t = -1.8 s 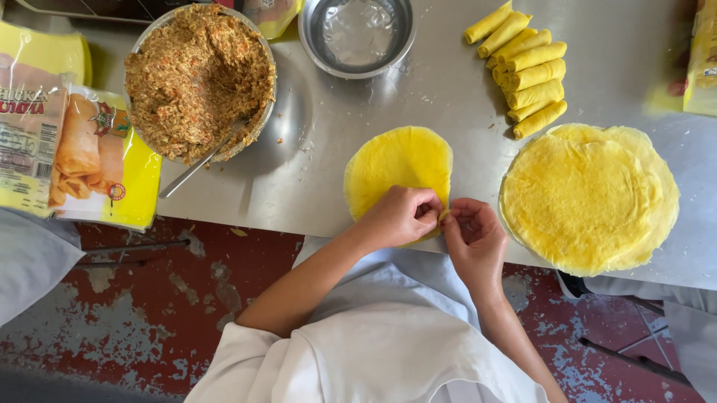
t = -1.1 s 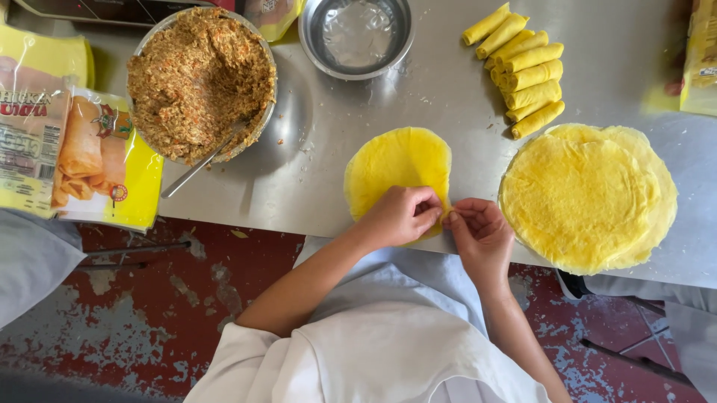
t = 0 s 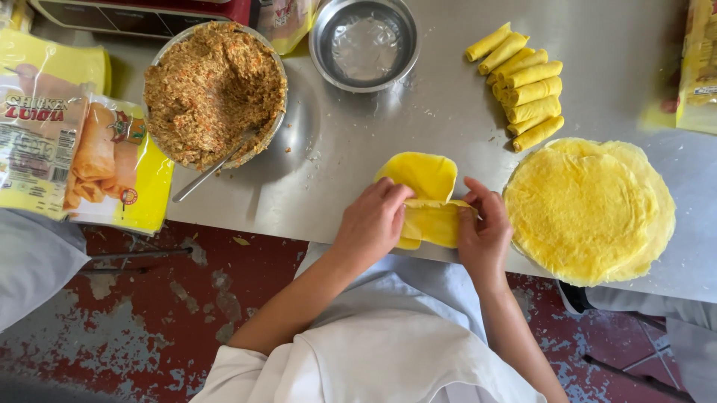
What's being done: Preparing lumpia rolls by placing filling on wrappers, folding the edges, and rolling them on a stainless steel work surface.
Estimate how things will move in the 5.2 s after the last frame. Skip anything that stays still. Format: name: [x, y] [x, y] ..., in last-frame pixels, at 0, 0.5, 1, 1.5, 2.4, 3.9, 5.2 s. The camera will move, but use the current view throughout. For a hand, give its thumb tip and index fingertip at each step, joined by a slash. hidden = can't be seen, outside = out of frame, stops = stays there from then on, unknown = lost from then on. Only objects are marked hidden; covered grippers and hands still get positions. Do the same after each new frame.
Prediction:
metal fork: [212, 170] [212, 170] [212, 170] [212, 170] hidden [311, 168] [215, 154]
yellow lumpia wrapper: [417, 185] [412, 201] [370, 185] [402, 207] [396, 196] [396, 196] [395, 182]
thin bunch of yellow wrappers: [432, 219] [455, 219] [588, 221] [589, 215] stops
left hand: [400, 209]/[411, 196] [393, 185]/[395, 179] [344, 170]/[341, 173] [364, 183]/[371, 183] [177, 174]/[181, 156] [251, 201]/[271, 200] [360, 204]/[371, 189]
right hand: [468, 208]/[473, 179] [491, 195]/[492, 195] [652, 220]/[663, 214] [439, 202]/[423, 192] [420, 249]/[409, 245] [429, 239]/[425, 234] [402, 213]/[398, 200]

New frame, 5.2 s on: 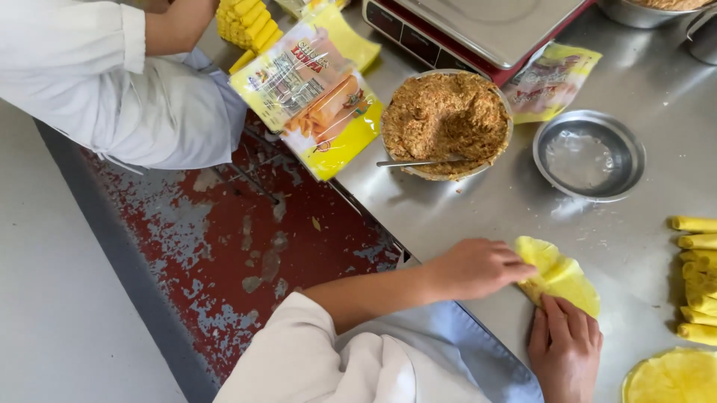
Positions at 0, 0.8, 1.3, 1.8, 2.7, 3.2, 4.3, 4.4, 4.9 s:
yellow lumpia wrapper: [557, 280] [554, 295] [559, 300] [556, 305] [557, 290] [555, 284] outside stops
left hand: [511, 275]/[533, 271] [554, 288]/[565, 271] [550, 295]/[579, 274] [552, 304]/[577, 285] [533, 295]/[564, 299] [538, 285]/[544, 282] [569, 280]/[573, 262] [565, 279]/[569, 263] [587, 310]/[606, 299]
right hand: [543, 309]/[547, 296] [555, 327]/[550, 310] [550, 329]/[545, 315] [554, 349]/[587, 324] [571, 317]/[567, 298] [572, 305]/[576, 289] outside outside outside

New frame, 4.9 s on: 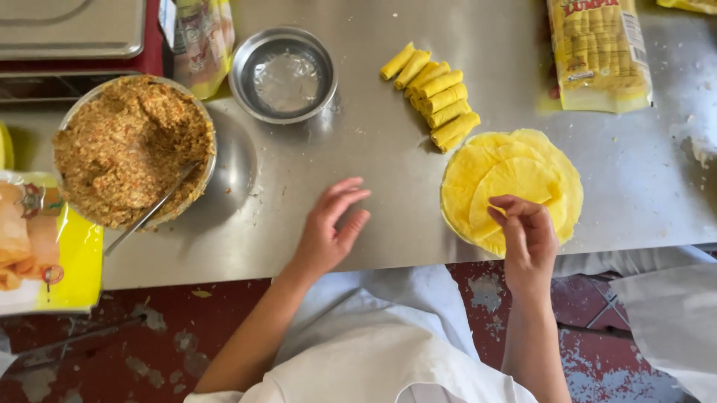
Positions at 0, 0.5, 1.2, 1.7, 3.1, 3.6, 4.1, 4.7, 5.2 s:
thin bunch of yellow wrappers: [518, 195] [462, 206] [310, 232] [350, 235] [345, 220] [345, 214] [345, 214] [356, 223] [362, 227]
left hand: [365, 212]/[369, 192] [397, 243]/[378, 190] [302, 194]/[311, 189] [361, 229]/[361, 203] [371, 252]/[372, 246] [377, 254]/[373, 254] [376, 253]/[371, 253] [345, 234]/[346, 237] [355, 236]/[359, 227]
right hand: [508, 215]/[502, 214] [509, 227]/[502, 201] [401, 218]/[398, 192] [410, 232]/[393, 220] [398, 254]/[399, 226] [384, 256]/[389, 240] [384, 252]/[386, 238] [386, 235]/[380, 227] [389, 225]/[388, 216]

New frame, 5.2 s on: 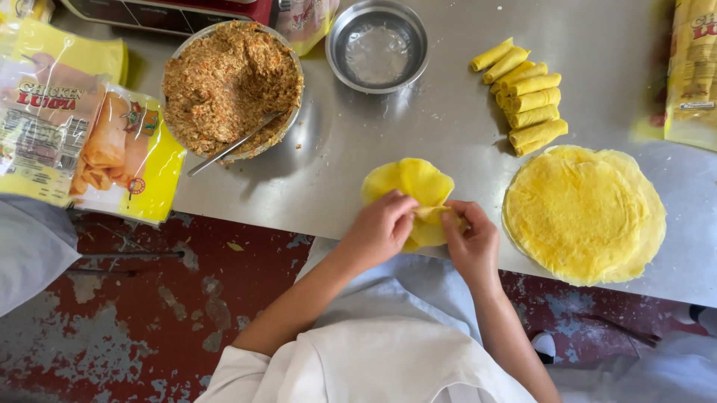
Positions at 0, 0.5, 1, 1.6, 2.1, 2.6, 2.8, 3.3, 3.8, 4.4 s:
metal fork: [232, 147] [232, 147] [232, 147] [232, 147] [246, 135] [219, 76] [223, 83] [213, 113] [369, 202] [240, 138]
yellow lumpia wrapper: [408, 193] [400, 191] [395, 203] [392, 246] [406, 187] [406, 187] [406, 187] [406, 187] [406, 187] [405, 179]
thin bunch of yellow wrappers: [419, 210] [427, 217] [474, 217] [593, 219] stops
left hand: [411, 217]/[418, 208] [422, 196]/[420, 193] [361, 174]/[360, 172] [389, 221]/[412, 195] [239, 171]/[225, 166] [179, 119]/[193, 88] [189, 119]/[201, 93] [173, 134]/[196, 122] [330, 210]/[342, 207] [216, 163]/[226, 152]
right hand: [448, 214]/[447, 206] [440, 201]/[449, 189] [516, 204]/[517, 202] [425, 228]/[429, 219] [433, 231]/[426, 226] [430, 231]/[425, 227] [430, 233]/[424, 227] [428, 233]/[424, 224] [431, 234]/[430, 231] [440, 204]/[419, 205]

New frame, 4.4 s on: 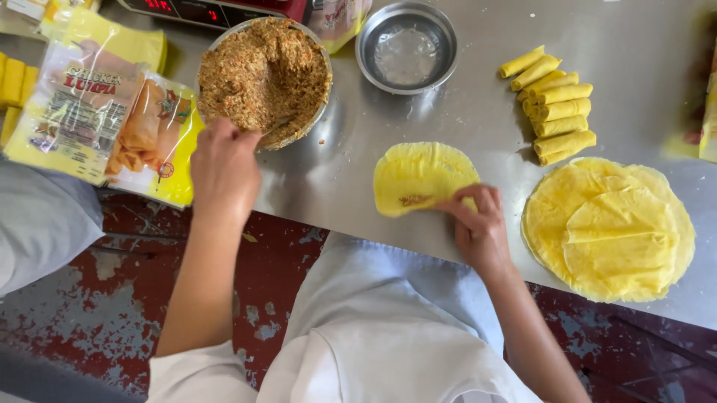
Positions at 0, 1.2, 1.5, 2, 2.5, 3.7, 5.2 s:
metal fork: [269, 129] [257, 146] stops
yellow lumpia wrapper: [427, 179] [449, 177] [435, 166] [435, 195] [437, 200] [445, 190] [560, 129]
left hand: [246, 150]/[256, 141] [421, 194]/[432, 184] [418, 186]/[430, 183] [429, 104]/[421, 83] [439, 198]/[461, 176] [427, 192]/[435, 194] [430, 188]/[440, 185]
right hand: [462, 206]/[440, 206] [485, 211]/[485, 204] [437, 191]/[436, 176] [436, 223]/[432, 211] [430, 227]/[429, 208] [455, 193]/[449, 191] [577, 111]/[609, 93]

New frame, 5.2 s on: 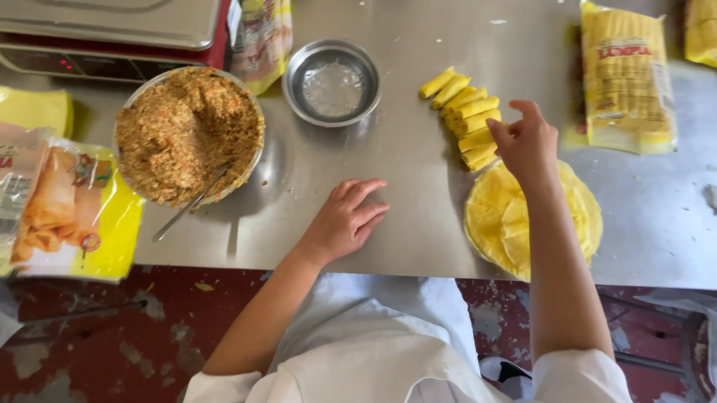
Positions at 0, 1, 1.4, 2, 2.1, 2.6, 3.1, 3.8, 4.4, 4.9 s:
metal fork: [192, 203] [192, 203] [192, 203] [192, 203] [192, 203] [192, 203] [207, 180] [170, 181] [338, 244] [207, 183]
yellow lumpia wrapper: hidden [502, 205] [471, 219] [425, 238] [400, 246] [382, 219] [374, 229] [374, 229] [374, 229] [378, 223]
thin bunch of yellow wrappers: [538, 224] [502, 206] [479, 226] [546, 213] stops
left hand: [378, 214]/[386, 209] [503, 247]/[511, 217] [465, 213]/[473, 198] [420, 222]/[436, 213] [389, 213]/[405, 202] [291, 222]/[306, 208] [182, 205]/[193, 195] [148, 220]/[162, 220] [312, 262]/[317, 254] [182, 218]/[191, 208]
right hand: [489, 124]/[511, 106] [527, 232]/[533, 224] [483, 238]/[497, 217] [429, 251]/[438, 216] [434, 244]/[429, 227] [384, 269]/[376, 253] [408, 255]/[402, 249] [403, 256]/[396, 251] [404, 262]/[402, 261] [400, 259]/[398, 255]

